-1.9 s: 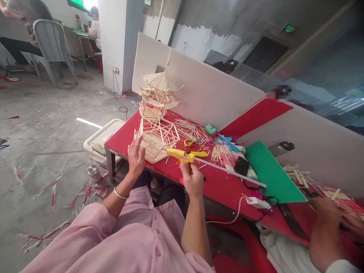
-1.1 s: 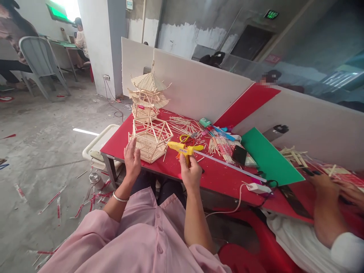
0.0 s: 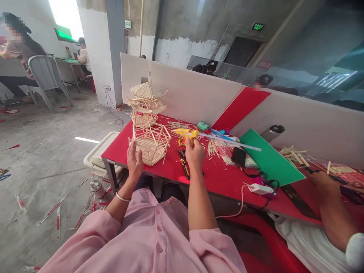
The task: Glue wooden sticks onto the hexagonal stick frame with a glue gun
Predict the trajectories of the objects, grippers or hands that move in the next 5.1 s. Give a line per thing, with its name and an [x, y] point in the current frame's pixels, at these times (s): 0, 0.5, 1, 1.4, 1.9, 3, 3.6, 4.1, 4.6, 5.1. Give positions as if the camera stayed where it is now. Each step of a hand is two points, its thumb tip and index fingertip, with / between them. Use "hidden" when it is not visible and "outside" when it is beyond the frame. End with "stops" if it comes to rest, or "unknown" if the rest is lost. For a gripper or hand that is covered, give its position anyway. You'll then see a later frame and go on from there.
yellow hot glue gun: [188, 134] [171, 128] [185, 144] [185, 146] [174, 153] [183, 151] [180, 151] [177, 152] [184, 150] [176, 156]
left hand: [139, 150]/[135, 141] [141, 149]/[135, 141] [141, 149]/[134, 140] [140, 149]/[134, 140] [140, 149]/[135, 140] [140, 149]/[134, 141] [139, 149]/[133, 140] [147, 156]/[142, 146] [144, 159]/[142, 151] [141, 157]/[139, 152]
right hand: [188, 137]/[187, 141] [173, 131]/[174, 129] [186, 144]/[185, 151] [185, 149]/[184, 154] [177, 157]/[176, 155] [182, 154]/[183, 156] [180, 155]/[181, 155] [177, 156]/[176, 157] [187, 153]/[184, 153] [174, 162]/[178, 158]

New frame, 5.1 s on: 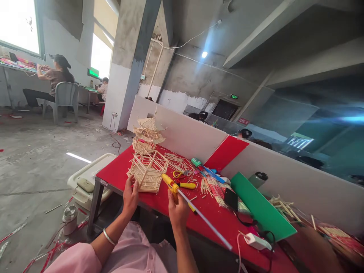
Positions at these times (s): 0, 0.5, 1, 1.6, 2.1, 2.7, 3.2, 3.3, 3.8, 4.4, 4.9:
yellow hot glue gun: [171, 185] [173, 183] [175, 183] [165, 163] [163, 156] [173, 163] [169, 166] [168, 166] [172, 166] [170, 163] [165, 163]
hexagonal wooden stick frame: [148, 171] [149, 170] [150, 170] [154, 171] stops
left hand: [137, 181]/[134, 176] [142, 186]/[140, 178] [132, 170]/[134, 166] [141, 177]/[144, 175] [144, 179]/[147, 178] [157, 194]/[157, 182] [155, 192]/[157, 188] [155, 192]/[158, 189] [139, 172]/[141, 173] [143, 172]/[145, 171] [145, 175]/[145, 174]
right hand: [169, 191]/[172, 188] [172, 190]/[173, 188] [173, 189]/[174, 187] [167, 168]/[169, 167] [166, 160]/[169, 158] [176, 167]/[177, 166] [172, 170]/[173, 169] [170, 170]/[171, 168] [175, 170]/[177, 170] [172, 168]/[175, 164] [167, 167]/[168, 167]

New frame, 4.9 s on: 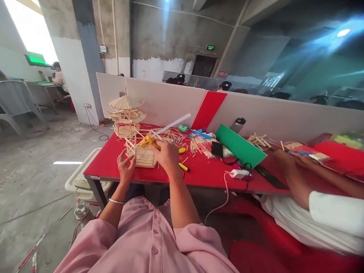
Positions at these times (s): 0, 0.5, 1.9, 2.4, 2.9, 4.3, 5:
yellow hot glue gun: [148, 140] [149, 141] [154, 141] [158, 138] [163, 136] [166, 140] [165, 136]
right hand: [150, 143]/[153, 143] [152, 146]/[153, 144] [157, 144]/[158, 142] [161, 143]/[162, 139] [164, 141]/[166, 141] [168, 145]/[169, 144] [166, 141]/[168, 139]

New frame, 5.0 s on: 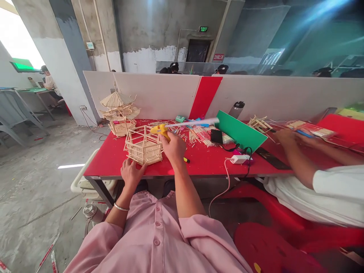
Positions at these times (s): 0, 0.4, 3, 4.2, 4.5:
yellow hot glue gun: [160, 130] [168, 130] [172, 140] [172, 138] [171, 145]
left hand: [145, 164]/[138, 162] [135, 159]/[132, 158] [138, 153]/[133, 148] [140, 152]/[141, 152] [140, 152]/[141, 152]
right hand: [161, 134]/[163, 132] [169, 135]/[170, 134] [172, 144]/[173, 144] [171, 143]/[174, 141] [170, 149]/[173, 144]

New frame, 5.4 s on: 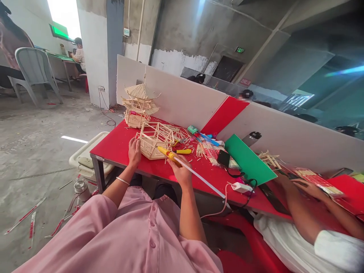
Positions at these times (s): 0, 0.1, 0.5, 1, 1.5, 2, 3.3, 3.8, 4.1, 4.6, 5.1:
yellow hot glue gun: [168, 154] [169, 153] [175, 154] [176, 150] [177, 148] [182, 154] [180, 153] [176, 154] [181, 155] [174, 155] [172, 156]
left hand: [137, 141]/[140, 140] [136, 142]/[139, 140] [136, 142]/[141, 142] [134, 135]/[139, 135] [135, 144]/[142, 145] [144, 148]/[144, 147] [148, 152]/[150, 153] [149, 154]/[151, 155] stops
right hand: [170, 159]/[170, 154] [171, 158]/[172, 153] [176, 159]/[177, 154] [177, 155]/[178, 152] [178, 152]/[181, 150] [181, 159]/[184, 157] [178, 159]/[181, 156] [175, 159]/[176, 158] [180, 160]/[181, 158] [172, 160]/[174, 158] [172, 161]/[174, 158]

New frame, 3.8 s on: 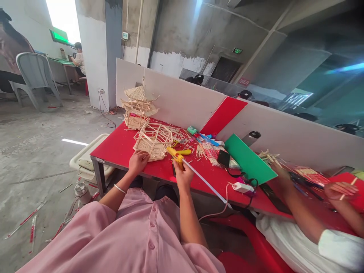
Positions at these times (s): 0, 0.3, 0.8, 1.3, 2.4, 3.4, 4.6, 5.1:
yellow hot glue gun: [176, 155] [180, 156] [173, 156] [172, 157] [175, 157] [165, 159] [172, 158] [161, 156]
hexagonal wooden stick frame: [154, 142] [153, 142] [153, 142] [153, 142] [153, 142] [154, 141] [156, 142] [145, 142]
left hand: [149, 155]/[150, 156] [149, 155]/[150, 157] [149, 155]/[151, 156] [149, 156]/[151, 157] [149, 156]/[150, 158] [143, 155]/[146, 155] [148, 132]/[146, 132] [135, 143]/[133, 142]
right hand: [175, 160]/[175, 158] [179, 160]/[181, 158] [172, 161]/[173, 158] [171, 161]/[173, 159] [175, 162]/[176, 159] [165, 164]/[167, 161] [171, 163]/[175, 161] [162, 163]/[164, 159]

